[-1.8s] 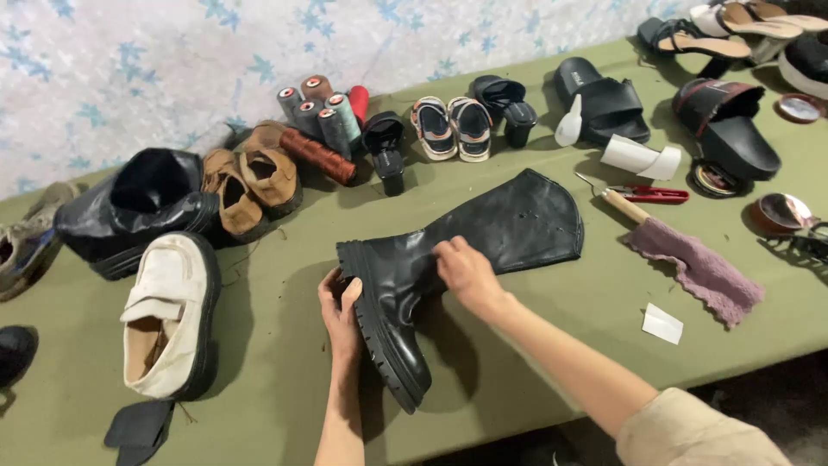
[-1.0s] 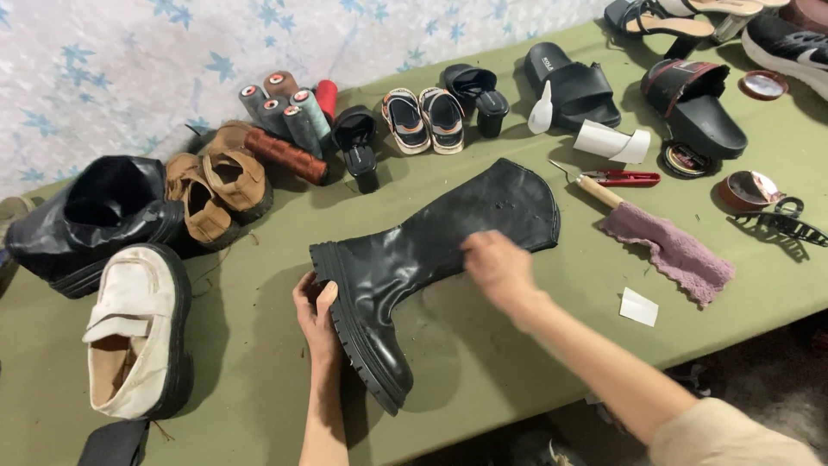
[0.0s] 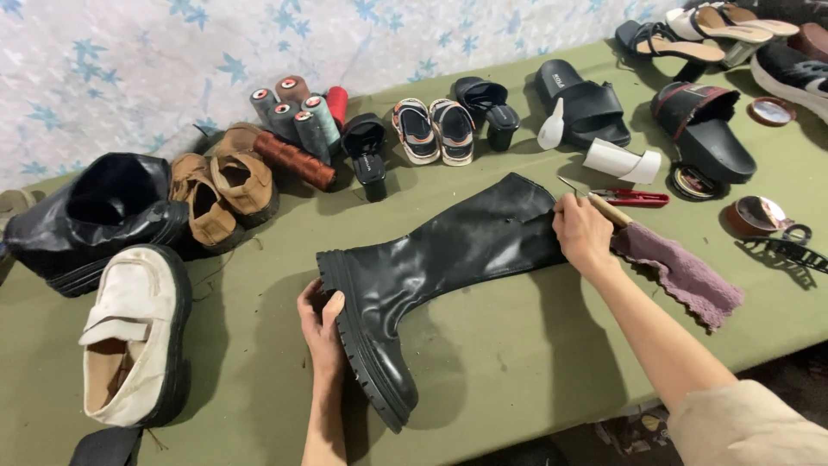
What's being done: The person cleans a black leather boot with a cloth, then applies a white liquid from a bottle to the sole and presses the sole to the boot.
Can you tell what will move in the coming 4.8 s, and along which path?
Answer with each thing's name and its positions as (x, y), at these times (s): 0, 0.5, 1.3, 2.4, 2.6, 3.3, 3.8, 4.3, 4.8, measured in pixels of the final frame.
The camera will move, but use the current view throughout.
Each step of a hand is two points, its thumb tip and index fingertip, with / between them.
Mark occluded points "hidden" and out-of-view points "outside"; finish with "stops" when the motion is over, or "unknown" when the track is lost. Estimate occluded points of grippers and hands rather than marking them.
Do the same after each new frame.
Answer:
small brown polishing cloth: hidden hidden hidden (394, 257) hidden hidden hidden hidden (412, 295)
right hand: (560, 215)/(563, 208) (454, 237)/(448, 235) (511, 192)/(510, 200) (394, 260)/(389, 256) (439, 235)/(438, 232) (411, 249)/(413, 245) (389, 281)/(390, 274) (405, 290)/(404, 285) (413, 287)/(414, 281)

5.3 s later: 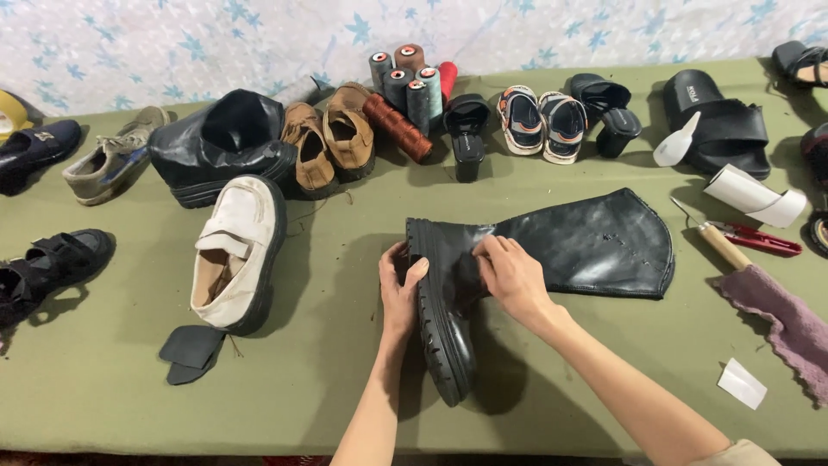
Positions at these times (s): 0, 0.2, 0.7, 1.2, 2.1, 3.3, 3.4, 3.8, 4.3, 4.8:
small brown polishing cloth: (522, 272) (536, 269) (571, 262) (590, 265) (624, 270) hidden hidden hidden hidden hidden
right hand: (480, 261)/(481, 258) (452, 279)/(450, 272) (578, 255)/(577, 252) (484, 262)/(479, 256) (629, 267)/(631, 263) (625, 242)/(613, 225) (563, 253)/(545, 234) (657, 238)/(632, 225) (550, 237)/(530, 219) (576, 211)/(565, 194)

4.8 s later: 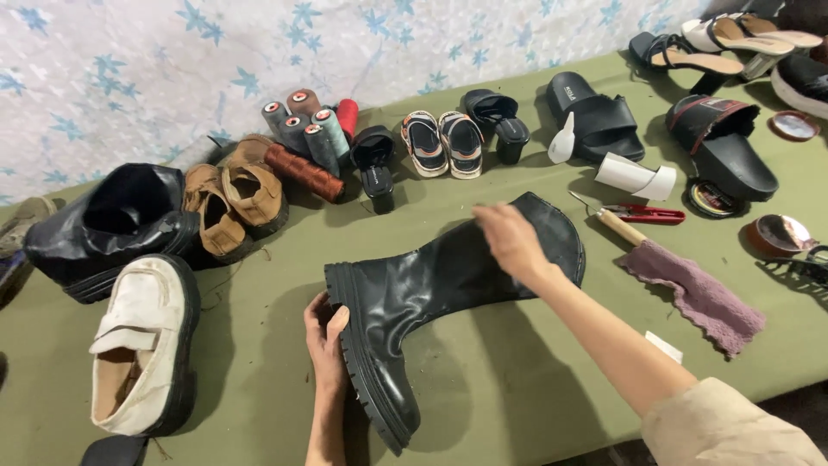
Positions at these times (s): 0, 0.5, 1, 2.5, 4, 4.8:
small brown polishing cloth: hidden (521, 201) (450, 236) (386, 291) (399, 321) (506, 284)
right hand: (488, 224)/(475, 210) (528, 211)/(518, 199) (457, 243)/(454, 238) (392, 289)/(392, 286) (392, 330)/(401, 322) (451, 301)/(458, 295)

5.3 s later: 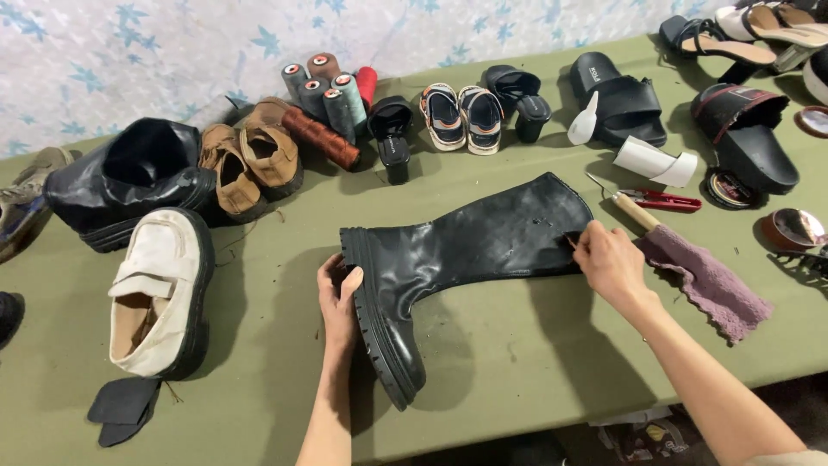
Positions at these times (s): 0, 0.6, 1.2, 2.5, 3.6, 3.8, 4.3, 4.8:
small brown polishing cloth: (574, 242) (489, 240) hidden (696, 222) hidden hidden (705, 240) (705, 240)
left hand: (358, 271)/(336, 255) (358, 270)/(336, 256) (357, 271)/(336, 256) (350, 277)/(336, 258) (332, 367)/(309, 317) (353, 347)/(339, 307) (334, 293)/(328, 283) (375, 263)/(357, 279)
right hand: (580, 250)/(588, 247) (496, 246)/(504, 241) (543, 217)/(547, 213) (705, 219)/(700, 213) (553, 250)/(555, 235) (562, 243)/(558, 238) (567, 246)/(575, 234) (563, 254)/(572, 239)

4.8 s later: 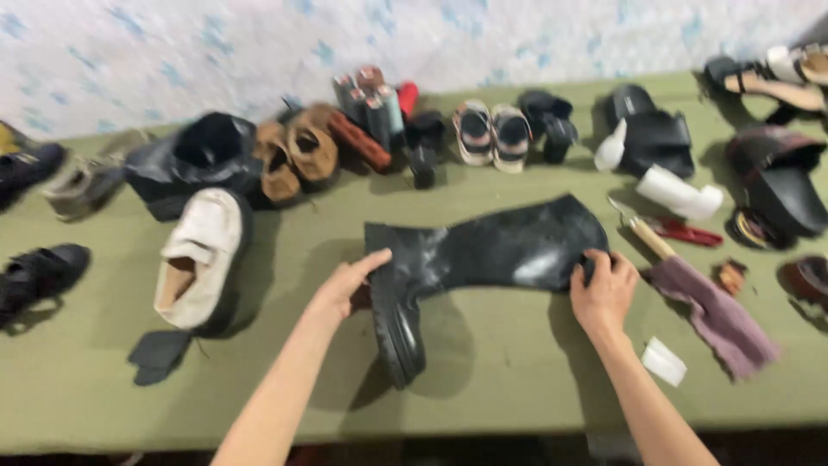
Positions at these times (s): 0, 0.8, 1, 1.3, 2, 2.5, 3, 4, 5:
tall black leather boot: (458, 255) (459, 250) (459, 250) (441, 210) (448, 269) (466, 264) (460, 265) (451, 262) (451, 256)
small brown polishing cloth: (730, 276) (730, 276) (730, 276) (730, 276) (730, 276) (730, 276) (746, 268) (393, 252) hidden
left hand: (395, 254)/(378, 269) (417, 240)/(374, 256) (395, 248)/(388, 257) (394, 229)/(341, 217) (367, 291)/(384, 286) (355, 295)/(378, 295) (350, 296)/(379, 295) (375, 294)/(382, 291) (379, 293)/(384, 289)
right hand: (580, 271)/(590, 257) (557, 204)/(579, 189) (557, 201)/(571, 188) (573, 157)/(574, 145) (594, 255)/(594, 238) (620, 265)/(602, 247) (732, 266)/(760, 265) (385, 254)/(382, 246) (401, 262)/(392, 261)

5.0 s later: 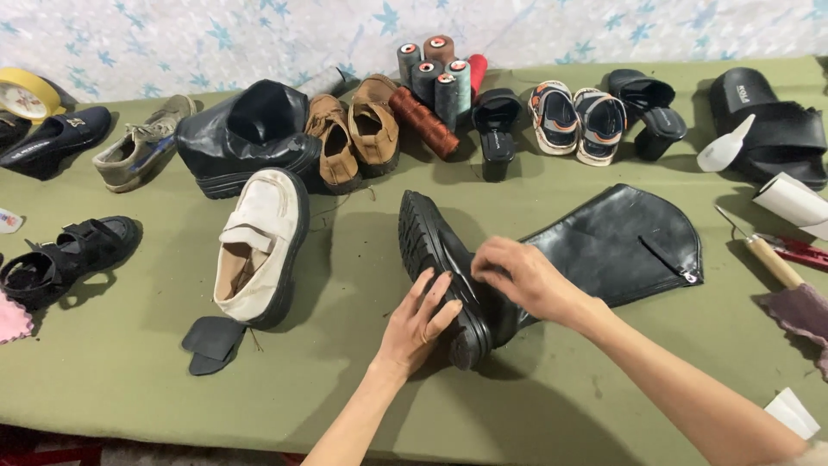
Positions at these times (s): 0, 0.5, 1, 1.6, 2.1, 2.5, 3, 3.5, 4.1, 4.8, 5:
left hand: (447, 302)/(459, 302) (435, 302)/(464, 298) (436, 300)/(459, 298) (435, 299)/(457, 297) (434, 298)/(456, 299) (435, 299)/(455, 299) (434, 305)/(456, 300) (441, 299)/(461, 300) (436, 301)/(459, 303) (416, 307)/(459, 303) (415, 310)/(457, 304)
right hand: (482, 273)/(473, 272) (439, 225)/(440, 223) (486, 301)/(483, 299) (513, 309)/(505, 308) (538, 331)/(534, 331) (497, 284)/(493, 286) (489, 251)/(488, 252) (481, 270)/(482, 266) (484, 253)/(483, 249) (574, 219)/(578, 218) (618, 205)/(618, 204)

